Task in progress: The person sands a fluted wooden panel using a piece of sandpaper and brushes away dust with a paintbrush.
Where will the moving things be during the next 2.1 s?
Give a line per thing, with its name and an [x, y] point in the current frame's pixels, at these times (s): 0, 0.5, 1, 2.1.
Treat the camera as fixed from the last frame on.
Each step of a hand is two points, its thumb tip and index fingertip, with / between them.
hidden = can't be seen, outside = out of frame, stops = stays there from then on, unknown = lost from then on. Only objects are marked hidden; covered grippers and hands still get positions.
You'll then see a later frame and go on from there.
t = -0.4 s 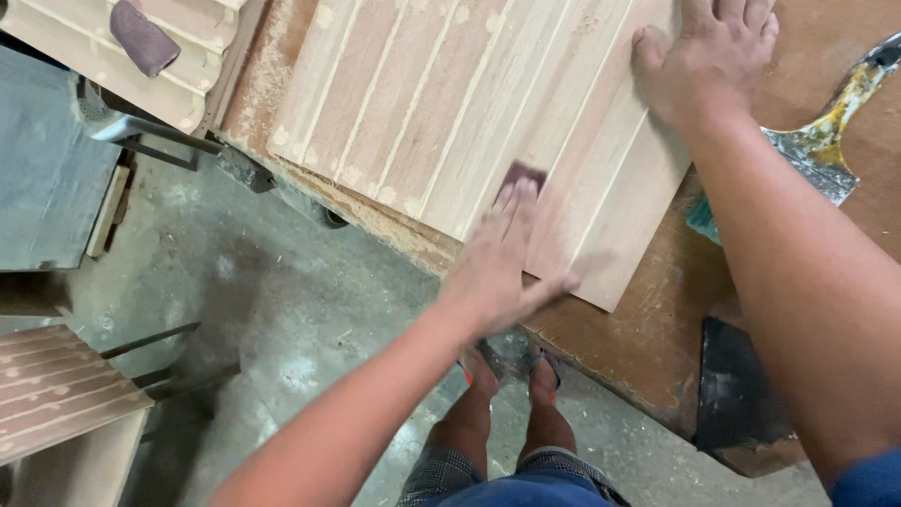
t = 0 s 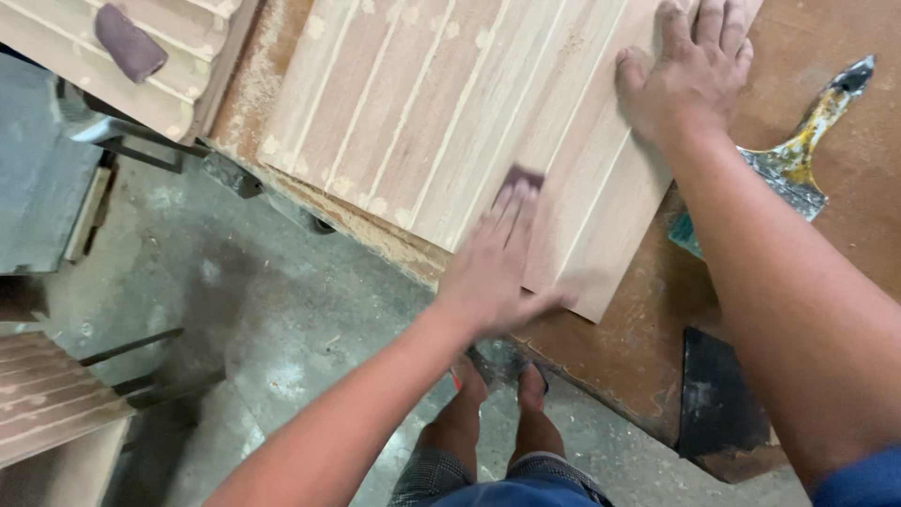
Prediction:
small folded purple sandpaper: [521, 184] [502, 217] [497, 218] [496, 239]
left hand: [582, 287]/[532, 192] [559, 321]/[515, 225] [558, 327]/[511, 226] [543, 357]/[510, 246]

